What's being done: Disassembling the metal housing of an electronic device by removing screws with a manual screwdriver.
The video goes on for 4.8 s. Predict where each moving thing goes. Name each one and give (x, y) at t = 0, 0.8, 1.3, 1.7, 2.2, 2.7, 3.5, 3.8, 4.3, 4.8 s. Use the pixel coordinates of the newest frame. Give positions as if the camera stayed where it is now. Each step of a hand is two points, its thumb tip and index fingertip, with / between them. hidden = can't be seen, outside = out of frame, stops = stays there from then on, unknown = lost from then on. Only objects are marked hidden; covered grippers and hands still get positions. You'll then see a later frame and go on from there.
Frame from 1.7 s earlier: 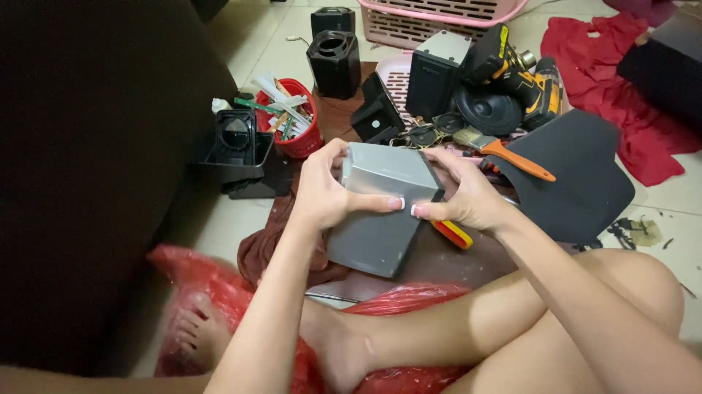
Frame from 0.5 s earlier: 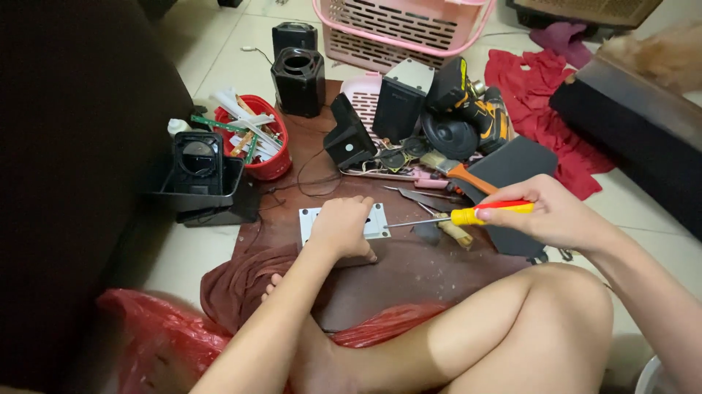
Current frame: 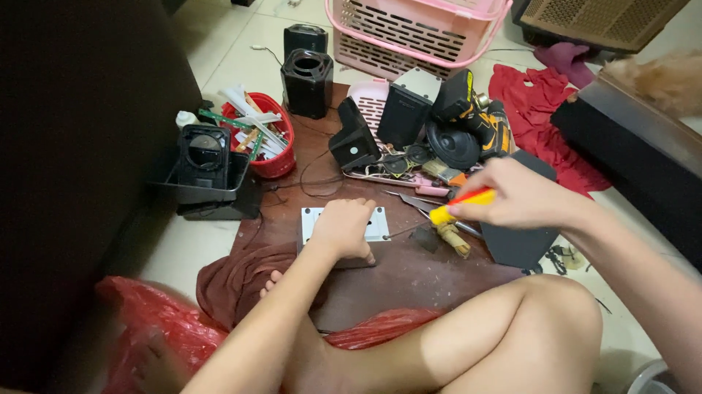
yellow and red screwdriver: (453, 209) (397, 215) (400, 215) (393, 218) (391, 221) (406, 209) (402, 215) (402, 203) (406, 199) (400, 199)
left hand: (367, 260)/(365, 217) (366, 264)/(362, 211) (367, 266)/(363, 213) (366, 266)/(362, 212) (370, 261)/(363, 208) (369, 263)/(364, 213) (370, 264)/(366, 212) (438, 248)/(433, 212) (439, 214)/(429, 203) (423, 194)/(427, 208)
right hand: (461, 213)/(463, 210) (397, 231)/(403, 217) (385, 222)/(396, 205) (378, 194)/(419, 199) (385, 211)/(407, 205) (393, 194)/(442, 204) (410, 224)/(406, 208) (395, 223)/(409, 195) (382, 203)/(417, 193) (376, 191)/(422, 208)

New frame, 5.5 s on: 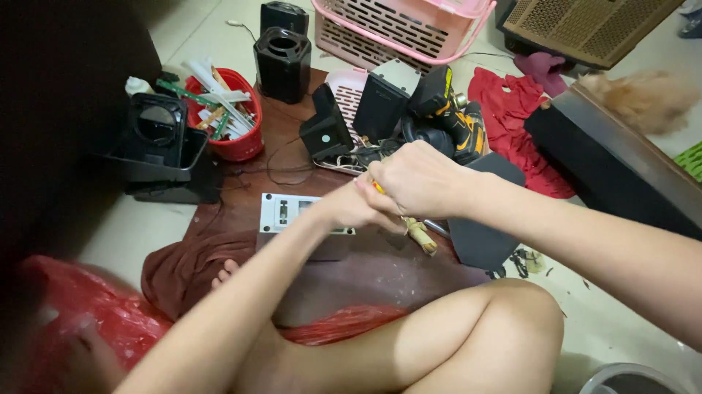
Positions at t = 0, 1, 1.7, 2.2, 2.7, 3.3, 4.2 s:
yellow and red screwdriver: (378, 187) (373, 182) (379, 197) (375, 184) (366, 201) (373, 208) (368, 207)
left hand: (397, 230)/(396, 217) (393, 177)/(395, 197) (405, 204)/(395, 196) (373, 172)/(374, 176) (385, 213)/(381, 194) (370, 221)/(374, 209) (298, 183)/(313, 180)
right hand: (362, 194)/(388, 184) (367, 169)/(389, 190) (361, 192)/(384, 196) (358, 170)/(395, 197) (362, 198)/(382, 182) (365, 227)/(370, 200) (368, 205)/(375, 194)

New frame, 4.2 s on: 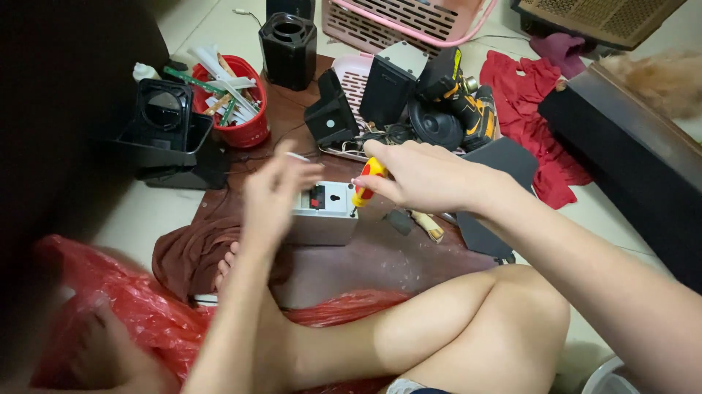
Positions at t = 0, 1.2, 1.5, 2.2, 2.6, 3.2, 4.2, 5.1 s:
yellow and red screwdriver: (366, 184) (379, 174) (378, 177) (379, 176) (380, 174) (381, 173) (375, 175) (369, 178)
left hand: (297, 161)/(313, 159) (347, 84)/(359, 128) (340, 90)/(386, 107) (349, 78)/(363, 116) (349, 91)/(363, 125) (350, 66)/(361, 110) (372, 199)/(372, 174) (372, 202)/(367, 171)
right hand: (366, 180)/(374, 171) (372, 157)/(362, 126) (369, 161)/(360, 127) (368, 160)/(359, 128) (368, 163)/(359, 130) (369, 160)/(362, 128) (362, 167)/(385, 163) (373, 182)/(379, 170)

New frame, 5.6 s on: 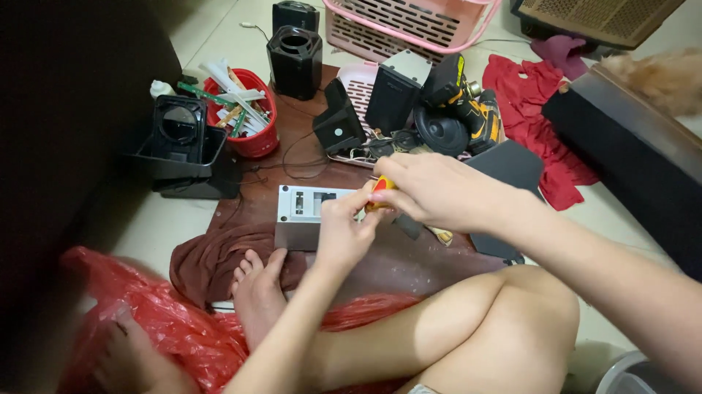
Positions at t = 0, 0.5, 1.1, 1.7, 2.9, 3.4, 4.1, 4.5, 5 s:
silver-gray speaker box: (313, 217) (313, 217) (313, 217) (313, 217) (330, 222) (360, 224) (356, 247) (355, 237) (375, 198)
yellow and red screwdriver: (380, 192) (373, 202) (383, 202) (387, 200) (498, 190) (414, 236) hidden hidden hidden
left hand: (391, 214)/(382, 187) (382, 220)/(371, 188) (390, 213)/(382, 190) (385, 213)/(375, 186) (346, 255)/(345, 205) (370, 212)/(348, 189) (349, 217)/(340, 210) (353, 202)/(338, 199) (371, 190)/(331, 200)
right hand: (377, 195)/(388, 182) (387, 190)/(385, 185) (380, 197)/(389, 188) (384, 198)/(389, 185) (526, 185)/(532, 202) (404, 242)/(416, 241) (385, 232)/(385, 223) (390, 217)/(389, 217) (386, 211)/(378, 210)

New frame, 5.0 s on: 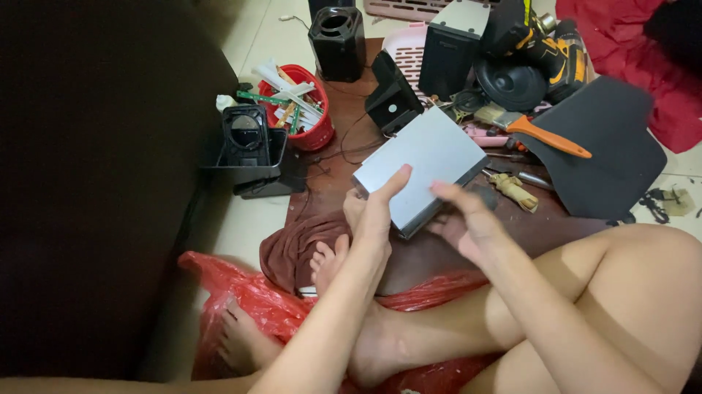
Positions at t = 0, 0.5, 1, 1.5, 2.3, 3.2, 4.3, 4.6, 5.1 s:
silver-gray speaker box: (420, 170) (410, 174) (410, 171) (406, 161) (397, 180) (382, 176) (391, 197) (379, 199) (377, 195)
yellow and red screwdriver: hidden (456, 201) (456, 201) (456, 201) (456, 201) (456, 201) (455, 198) (482, 180) (501, 144)
left hand: (413, 162)/(375, 179) (399, 166)/(372, 184) (394, 161)/(373, 182) (391, 153)/(370, 174) (377, 174)/(358, 182) (362, 185)/(345, 173) (385, 224)/(359, 176) (410, 223)/(377, 155) (421, 220)/(398, 168)
right hand: (434, 180)/(427, 180) (404, 198)/(414, 190) (400, 194)/(417, 184) (407, 183)/(419, 180) (433, 186)/(433, 189) (417, 189)/(436, 168) (457, 216)/(476, 207) (484, 180)/(490, 175) (509, 112)/(521, 132)

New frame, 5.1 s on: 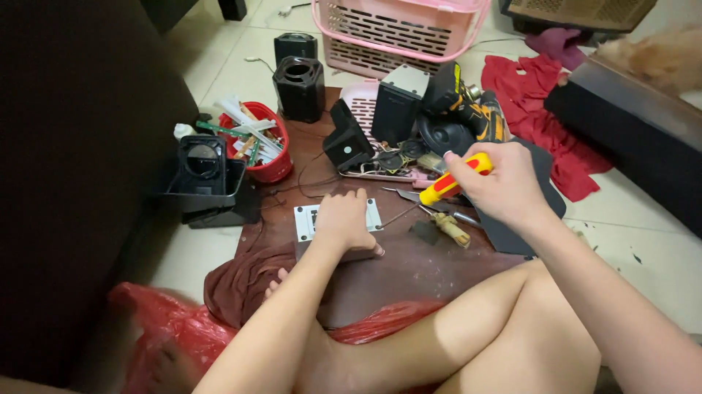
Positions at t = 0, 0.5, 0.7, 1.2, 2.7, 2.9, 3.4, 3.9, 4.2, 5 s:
yellow and red screwdriver: (446, 185) (383, 204) (380, 204) (386, 204) (380, 199) (377, 205) (380, 197) (383, 192) (378, 195) (376, 202)
right hand: (452, 160)/(462, 177) (376, 190)/(404, 180) (378, 203)/(396, 194) (387, 209)/(392, 204) (376, 200)/(386, 199) (374, 184)/(405, 189) (387, 213)/(399, 198) (370, 194)/(421, 181) (372, 201)/(400, 192) (374, 223)/(383, 183)

